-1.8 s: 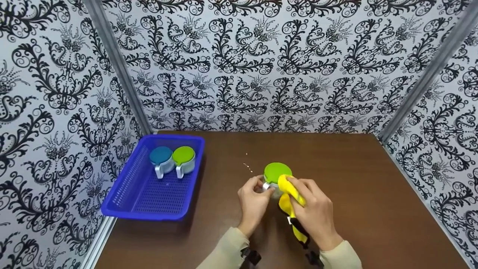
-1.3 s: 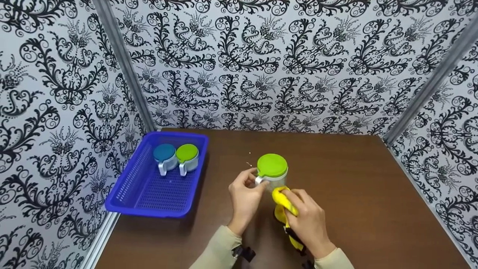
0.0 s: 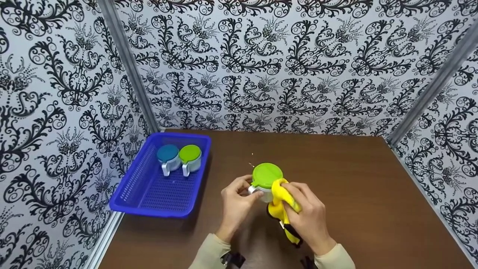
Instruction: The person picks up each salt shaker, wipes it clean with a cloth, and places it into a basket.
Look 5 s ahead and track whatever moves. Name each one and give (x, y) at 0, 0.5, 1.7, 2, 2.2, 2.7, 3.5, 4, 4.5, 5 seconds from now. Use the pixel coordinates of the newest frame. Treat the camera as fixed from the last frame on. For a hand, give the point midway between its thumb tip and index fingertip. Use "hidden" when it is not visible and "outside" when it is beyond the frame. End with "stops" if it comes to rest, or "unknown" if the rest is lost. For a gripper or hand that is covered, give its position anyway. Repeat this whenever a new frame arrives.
white salt shaker with green lid: (266, 181) (263, 179) (263, 186) (263, 187) (261, 187) (262, 187) (262, 192) (263, 196) (263, 194) (265, 201)
yellow cloth with black trim: (281, 205) (280, 211) (281, 209) (280, 208) (281, 211) (281, 214) (284, 210) (286, 204) stops
left hand: (259, 194) (254, 191) (254, 198) (252, 199) (251, 199) (250, 198) (250, 202) (250, 206) (249, 205) (250, 210)

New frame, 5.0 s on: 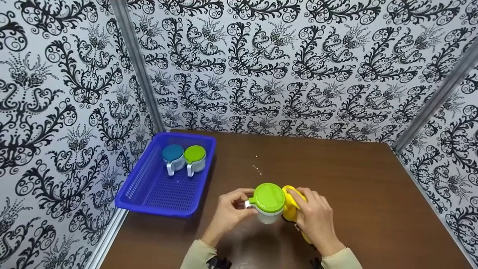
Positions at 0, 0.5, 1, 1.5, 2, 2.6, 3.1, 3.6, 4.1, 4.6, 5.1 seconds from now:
white salt shaker with green lid: (269, 203) (271, 206) (271, 203) (272, 204) (271, 203) (270, 204) (270, 204) (271, 206) (275, 210) (276, 213) (275, 215)
yellow cloth with black trim: (291, 205) (292, 197) (289, 196) (293, 196) (295, 194) (291, 194) (294, 200) (295, 193) (293, 191) (291, 197) (289, 197)
right hand: (295, 200) (298, 191) (289, 199) (294, 197) (298, 195) (295, 195) (296, 202) (308, 193) (297, 191) (294, 199) (296, 200)

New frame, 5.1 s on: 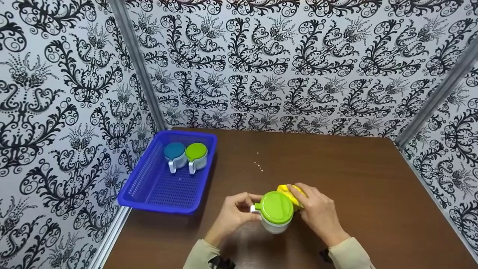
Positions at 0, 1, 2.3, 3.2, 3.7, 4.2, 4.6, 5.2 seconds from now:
white salt shaker with green lid: (276, 211) (280, 217) (282, 223) (273, 211) (261, 194) (265, 196) (265, 196) (264, 193)
yellow cloth with black trim: (290, 194) (283, 193) (285, 194) (291, 203) (288, 207) (291, 195) (282, 203) (274, 211)
left hand: (258, 216) (262, 220) (263, 224) (256, 215) (250, 205) (255, 207) stops
right hand: (298, 196) (286, 194) (289, 193) (294, 202) (293, 203) (292, 195) (282, 202) (271, 208)

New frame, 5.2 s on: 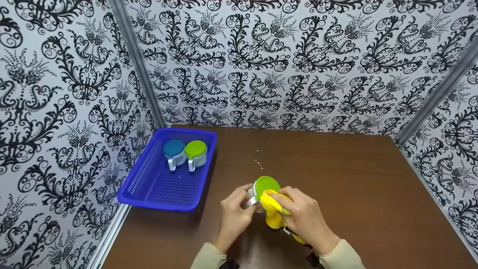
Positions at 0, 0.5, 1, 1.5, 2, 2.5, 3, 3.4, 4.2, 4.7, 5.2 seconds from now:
white salt shaker with green lid: (264, 191) (265, 196) (268, 196) (265, 196) (264, 194) (267, 199) (269, 201) (269, 201) (266, 201) (269, 203) (272, 203)
yellow cloth with black trim: (274, 209) (289, 203) (291, 201) (284, 201) (275, 207) (285, 201) (291, 199) (286, 200) (279, 205) (288, 198) (290, 195)
left hand: (255, 205) (255, 207) (258, 209) (257, 208) (258, 208) (259, 211) stops
right hand: (271, 205) (287, 198) (292, 197) (284, 203) (276, 208) (287, 202) (292, 200) (287, 202) (280, 205) (290, 198) (289, 198)

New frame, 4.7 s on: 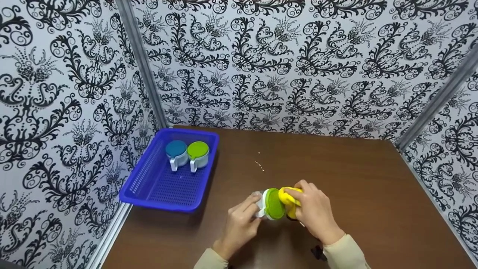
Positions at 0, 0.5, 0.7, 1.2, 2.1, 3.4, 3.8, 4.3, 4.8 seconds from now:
white salt shaker with green lid: (271, 204) (273, 204) (274, 204) (269, 204) (267, 202) (272, 209) (266, 200) (262, 191) (247, 181)
yellow cloth with black trim: (290, 200) (291, 197) (289, 197) (280, 200) (287, 205) (278, 194) (280, 196) (292, 192) (307, 192)
left hand: (261, 214) (263, 215) (265, 215) (265, 213) (258, 212) (264, 213) (260, 208) (251, 200) (236, 189)
right hand: (292, 200) (291, 199) (290, 200) (282, 203) (289, 207) (279, 198) (281, 203) (294, 192) (308, 186)

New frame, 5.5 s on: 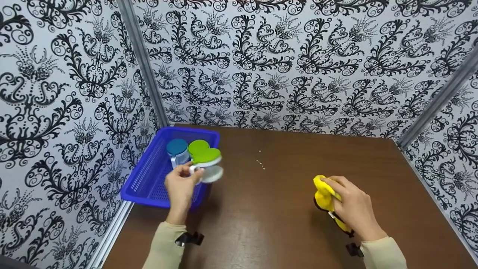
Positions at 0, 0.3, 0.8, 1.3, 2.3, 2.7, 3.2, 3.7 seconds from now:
white salt shaker with green lid: (208, 164) (191, 162) (184, 168) (184, 172) stops
yellow cloth with black trim: (326, 198) (330, 200) (336, 204) (338, 207) (341, 210) (344, 208) (339, 209) (335, 213)
left hand: (200, 173) (186, 171) (180, 177) (177, 181) (173, 187) (180, 177) (206, 172) (225, 177)
right hand: (326, 189) (330, 191) (337, 195) (339, 197) (343, 200) (349, 194) (346, 196) (337, 201)

